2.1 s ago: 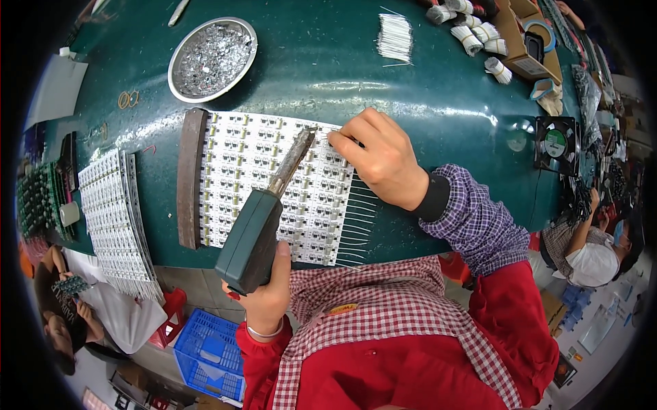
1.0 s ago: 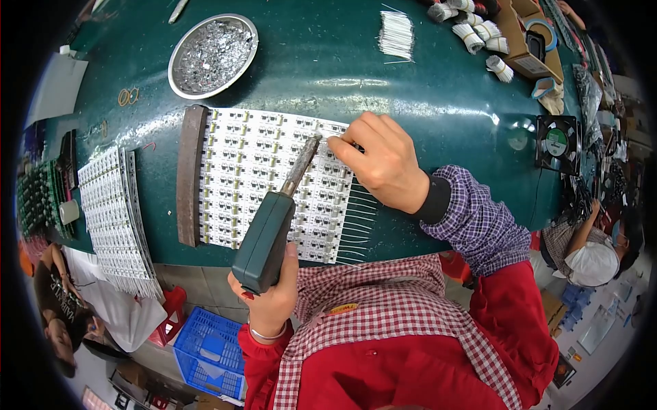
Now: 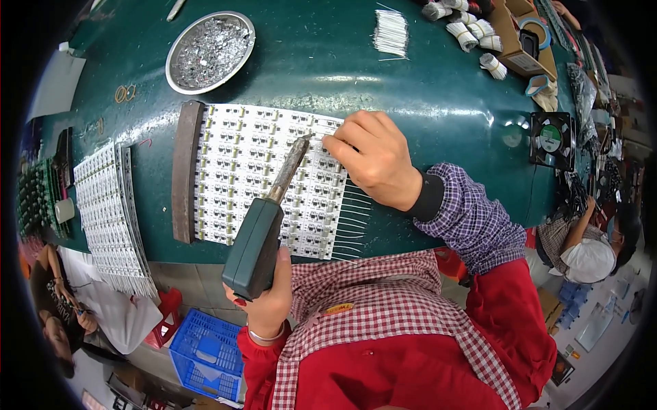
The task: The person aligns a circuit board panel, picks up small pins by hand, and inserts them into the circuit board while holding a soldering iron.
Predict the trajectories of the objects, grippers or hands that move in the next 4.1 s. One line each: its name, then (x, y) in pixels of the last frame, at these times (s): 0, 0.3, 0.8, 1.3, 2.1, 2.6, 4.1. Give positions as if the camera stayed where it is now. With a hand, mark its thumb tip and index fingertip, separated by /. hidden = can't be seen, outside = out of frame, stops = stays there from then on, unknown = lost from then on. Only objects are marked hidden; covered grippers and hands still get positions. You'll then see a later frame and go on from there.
green soldering gun: (257, 239) (262, 235) (255, 241) (258, 244) (252, 247) (239, 246) (244, 248)
left hand: (282, 249)/(265, 238) (286, 247)/(275, 240) (280, 252)/(264, 241) (283, 256)/(266, 245) (281, 258)/(267, 249) (264, 256)/(242, 237) (275, 259)/(249, 238)
right hand: (342, 154)/(330, 141) (342, 153)/(329, 141) (343, 153)/(330, 142) (340, 160)/(332, 152) (337, 156)/(329, 149) (377, 112)/(369, 97) (344, 161)/(332, 153)

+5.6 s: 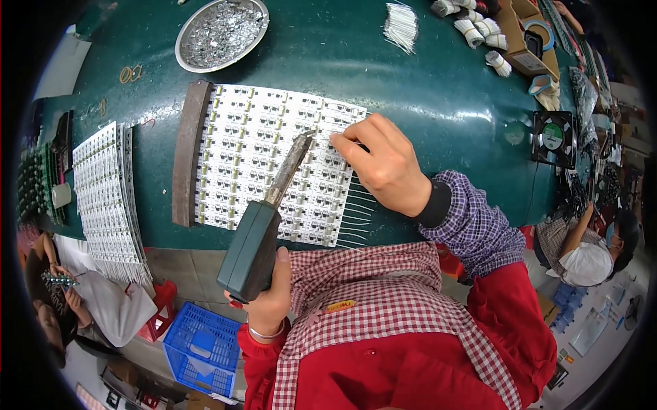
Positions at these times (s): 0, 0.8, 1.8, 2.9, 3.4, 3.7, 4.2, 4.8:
small white wire pins: (330, 135) (328, 144) (343, 145) (328, 147) (328, 146) (351, 146) (324, 155) (325, 155)
left hand: (280, 252)/(264, 238) (284, 251)/(269, 242) (281, 259)/(262, 239) (287, 252)/(276, 245) (282, 259)/(265, 246) (278, 261)/(262, 248) (285, 259)/(268, 248) (286, 257)/(271, 248)
right hand: (355, 154)/(339, 138) (350, 157)/(336, 144) (366, 164)/(351, 147) (347, 163)/(335, 149) (348, 162)/(336, 147) (373, 164)/(365, 149) (348, 166)/(335, 157) (345, 168)/(337, 159)

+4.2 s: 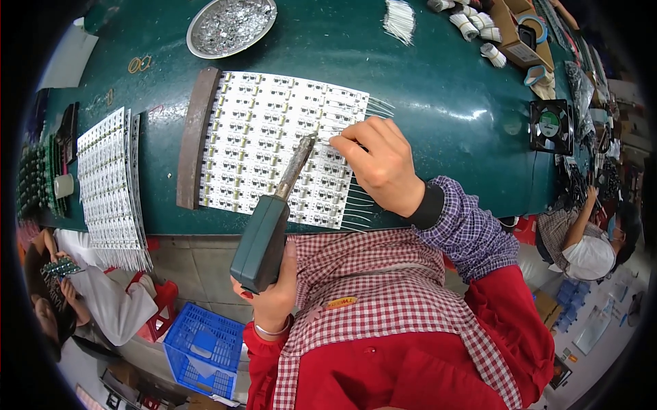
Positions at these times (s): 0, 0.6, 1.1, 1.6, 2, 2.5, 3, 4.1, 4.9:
green soldering gun: (264, 234) (264, 233) (269, 230) (262, 239) (261, 241) (269, 236) (259, 244) (260, 252) (266, 250)
small white wire pins: (327, 140) (329, 140) (327, 141) (327, 140) (327, 143) (326, 145) (326, 145) (324, 151) (324, 156)
left hand: (289, 243)/(272, 233) (290, 241)/(275, 232) (291, 240)/(283, 236) (288, 249)/(275, 238) (287, 251)/(271, 240) (289, 246)/(280, 241) (287, 253)/(270, 241) (287, 262)/(274, 251) (289, 259)/(276, 251)
right hand: (352, 151)/(338, 141) (349, 153)/(341, 143) (347, 153)/(339, 143) (345, 153)/(339, 143) (345, 159)/(338, 145) (343, 161)/(335, 147) (343, 160)/(336, 147) (343, 166)/(337, 155) (346, 170)/(331, 158)

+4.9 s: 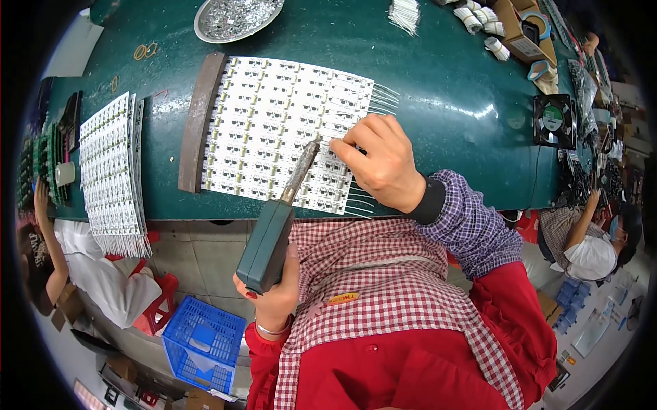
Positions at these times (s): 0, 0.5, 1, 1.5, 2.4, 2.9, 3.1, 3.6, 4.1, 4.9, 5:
green soldering gun: (268, 237) (264, 238) (261, 242) (270, 241) (267, 248) (271, 246) (270, 246) (260, 251) (205, 274) (179, 243) (172, 248)
left hand: (291, 247)/(279, 239) (292, 251)/(278, 242) (288, 253)/(271, 241) (294, 252)/(282, 247) (292, 258)/(275, 248) (295, 256)/(285, 252) (294, 257)/(284, 253) (287, 258)/(270, 247) (234, 274)/(207, 263) (216, 242)/(183, 227) (211, 243)/(174, 229)
right hand: (351, 157)/(336, 144) (349, 156)/(335, 144) (346, 161)/(339, 150) (347, 161)/(340, 152) (346, 162)/(335, 154) (346, 163)/(334, 154) (344, 164)/(333, 154) (342, 164)/(333, 154) (332, 210)/(328, 195) (347, 202)/(344, 189) (349, 203)/(345, 189)

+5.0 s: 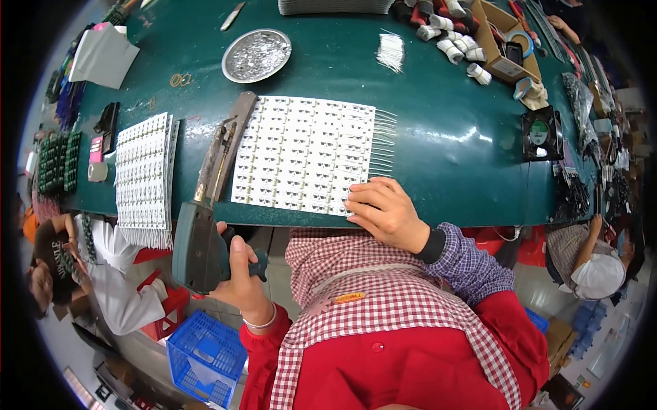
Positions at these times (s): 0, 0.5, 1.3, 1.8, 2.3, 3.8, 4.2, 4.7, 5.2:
green soldering gun: (199, 238) (213, 233) (230, 194) (241, 199) (251, 217) (298, 260) (293, 264) (296, 261) (291, 265)
small white wire pins: hidden hidden hidden (394, 65) (362, 136) (345, 180) stops
left hand: (233, 238)/(203, 223) (243, 238)/(217, 221) (258, 205)/(236, 185) (271, 210)/(246, 189) (282, 235)/(259, 208) (314, 269)/(306, 260) (312, 272)/(302, 264) (315, 269)/(306, 260) (314, 272)/(301, 264)
right hand: (352, 218)/(348, 205) (386, 160)/(382, 152) (396, 72)/(398, 69) (397, 69)/(398, 66) (373, 146)/(371, 138) (365, 190)/(353, 180) stops

